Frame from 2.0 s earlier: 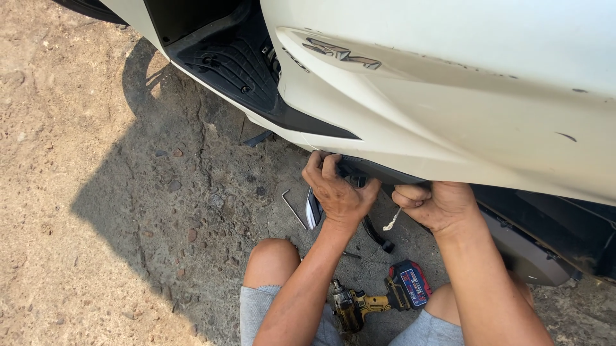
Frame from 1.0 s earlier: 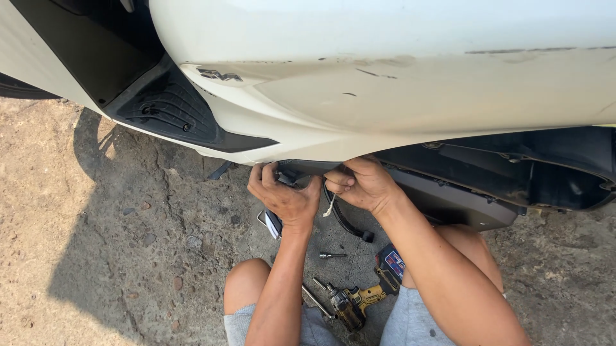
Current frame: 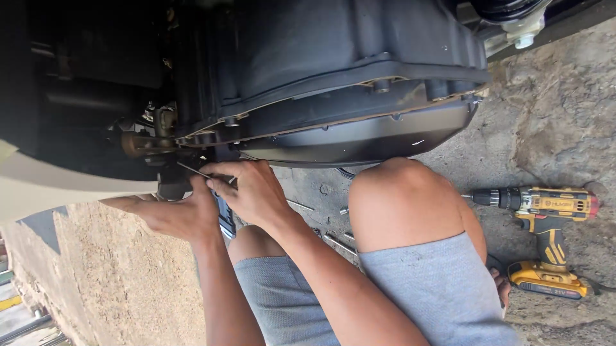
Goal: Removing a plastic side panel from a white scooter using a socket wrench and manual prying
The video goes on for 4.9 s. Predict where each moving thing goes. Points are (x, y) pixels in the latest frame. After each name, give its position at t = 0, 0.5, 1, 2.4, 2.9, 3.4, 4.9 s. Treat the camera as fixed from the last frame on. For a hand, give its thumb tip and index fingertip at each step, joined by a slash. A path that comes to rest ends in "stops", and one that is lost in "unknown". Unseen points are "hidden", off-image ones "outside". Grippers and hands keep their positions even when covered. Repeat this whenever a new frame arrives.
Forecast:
black plastic side panel: (173, 183) (152, 200) (145, 206) (186, 204) (196, 196) (235, 176) (269, 183)
thin metal rod tool: (195, 171) (184, 181) (189, 188) hidden (227, 193) hidden (276, 195)
left hand: (186, 180)/(102, 199) (170, 183)/(89, 214) (165, 202)/(102, 209) (202, 181)/(144, 190) (209, 172)/(130, 193) (259, 196)/(201, 180) (221, 190)/(251, 182)
right hand: (213, 184)/(204, 169) (209, 199)/(203, 186) (219, 199)/(212, 193) (227, 206)/(226, 202) (259, 198)/(247, 191) (233, 226)/(236, 193) (261, 201)/(268, 188)

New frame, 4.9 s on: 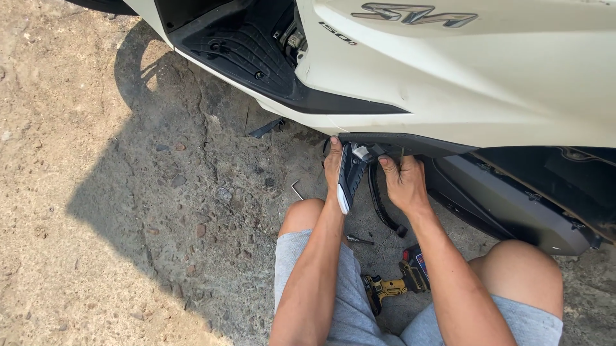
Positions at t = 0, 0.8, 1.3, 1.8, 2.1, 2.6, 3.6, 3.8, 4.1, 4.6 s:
black plastic side panel: (399, 146) (407, 146) (407, 145) (398, 144) (406, 147) (396, 149) (390, 145) (392, 142) (384, 149) (388, 161)
thin metal rod tool: (402, 157) (390, 155) (391, 153) (449, 150) (497, 148) (496, 151) (377, 160) (378, 170) (430, 164) (491, 154)
left hand: (336, 135)/(356, 141) (363, 161)/(359, 149) (357, 158)/(358, 156) (346, 140)/(341, 137) (357, 146)/(346, 153) (345, 146)/(349, 147) (335, 143)/(350, 150) (337, 146)/(352, 147) (322, 156)/(330, 157) (328, 165)/(331, 177)
right hand: (386, 156)/(385, 150) (373, 159)/(385, 143) (373, 159)/(389, 154) (397, 151)/(410, 171) (449, 133)/(437, 137) (432, 140)/(431, 147) (373, 161)/(384, 158) (369, 169)/(382, 170) (385, 170)/(395, 143) (423, 150)/(429, 146)

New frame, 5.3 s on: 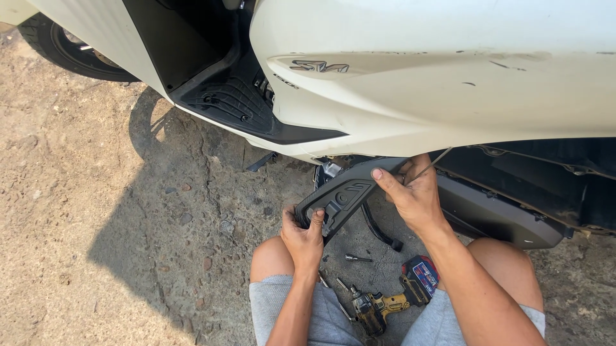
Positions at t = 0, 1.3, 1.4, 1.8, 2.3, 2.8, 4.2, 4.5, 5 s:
black plastic side panel: (346, 190) (326, 187) (326, 187) (333, 189) (340, 194) (348, 201) (375, 172) (376, 176) (371, 168)
thin metal rod tool: (430, 165) hidden hidden (418, 154) hidden hidden hidden hidden hidden
left hand: (324, 207)/(307, 212) (315, 225)/(282, 190) (316, 223)/(281, 191) (332, 226)/(290, 198) (342, 230)/(295, 205) (351, 238)/(308, 215) (387, 175)/(358, 157) (391, 174)/(370, 158) (378, 177)/(353, 156)
right hand: (377, 170)/(391, 155) (360, 164)/(372, 155) (361, 160)/(372, 157) (367, 157)/(384, 173) (373, 163)/(377, 164) (375, 162)/(385, 175) (373, 161)/(395, 176) (378, 169)/(385, 162) (402, 159)/(400, 159)

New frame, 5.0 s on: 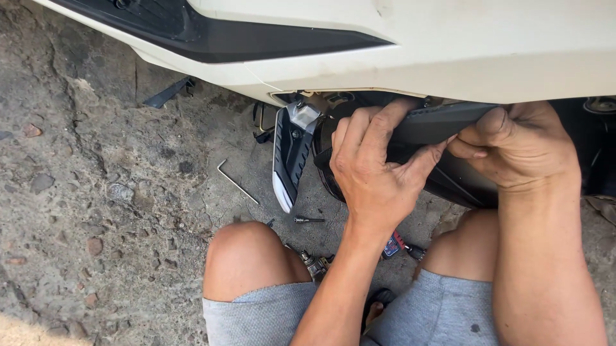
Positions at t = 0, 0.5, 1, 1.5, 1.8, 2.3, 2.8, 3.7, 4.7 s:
black plastic side panel: (433, 127) (432, 132) (442, 157) (400, 212) (396, 230) (372, 255) (380, 248) (321, 259) (280, 236)
thin metal rod tool: hidden hidden (515, 120) (480, 114) (449, 114) (531, 90) (472, 108) (394, 133) (397, 122)
left hand: (441, 143)/(410, 105) (450, 150)/(402, 85) (457, 172)/(433, 112) (416, 183)/(411, 127) (413, 181)/(397, 148) (323, 169)/(340, 154) (339, 165)/(355, 150) (286, 165)/(286, 147) (233, 143)/(242, 129)
right hand: (502, 116)/(480, 115) (479, 122)/(464, 81) (464, 157)/(452, 117) (437, 138)/(431, 124) (407, 162)/(403, 152) (469, 97)/(466, 64) (457, 79)/(459, 56) (353, 154)/(354, 132) (348, 104)/(357, 121)

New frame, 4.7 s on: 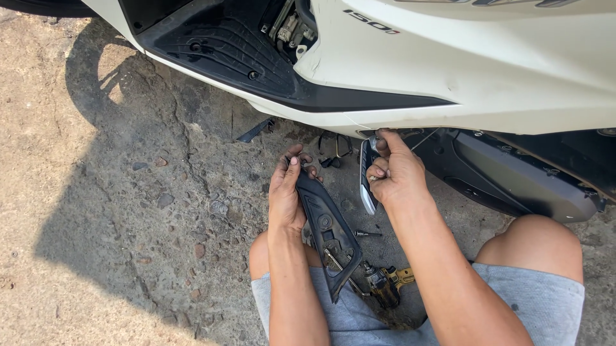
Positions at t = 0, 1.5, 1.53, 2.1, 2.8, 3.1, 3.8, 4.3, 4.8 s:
black plastic side panel: (327, 231) (402, 228) (403, 225) (417, 220) (412, 233) (399, 240) (388, 239) (392, 224) (391, 212)
thin metal rod tool: (422, 142) (472, 191) (473, 191) (421, 178) (419, 179) (443, 157) (450, 169) (440, 189) (414, 200)
left hand: (294, 158)/(299, 148) (361, 187)/(355, 163) (366, 186)/(358, 162) (400, 184)/(400, 167) (418, 193)/(411, 156) (408, 208)/(411, 157) (371, 177)/(373, 146) (382, 188)/(371, 159) (385, 187)/(375, 168)
right hand: (382, 129)/(389, 141) (455, 208)/(433, 205) (450, 213)/(431, 202) (427, 185)/(411, 175) (425, 179)/(417, 178) (437, 177)/(422, 182) (445, 191)/(441, 172) (407, 225)/(405, 202) (408, 215)/(406, 193)

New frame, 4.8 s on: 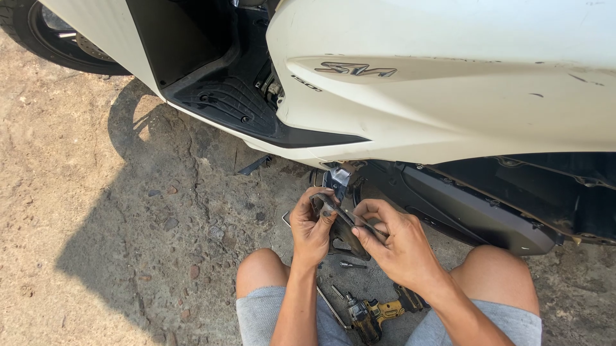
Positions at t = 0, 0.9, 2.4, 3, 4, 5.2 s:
black plastic side panel: (345, 231) (353, 246) (333, 259) (323, 255) (281, 211) (291, 210)
thin metal rod tool: (364, 221) (372, 196) (354, 223) (346, 242) hidden hidden
left hand: (340, 210)/(332, 193) (348, 210)/(347, 200) (335, 215)/(328, 203) (309, 209)/(302, 203) (246, 184)/(242, 180) (271, 213)/(262, 176)
right hand: (359, 234)/(357, 215) (363, 214)/(359, 212) (346, 223)/(342, 229) (349, 246)/(352, 245) (367, 260)/(372, 248) (348, 243)/(357, 217)

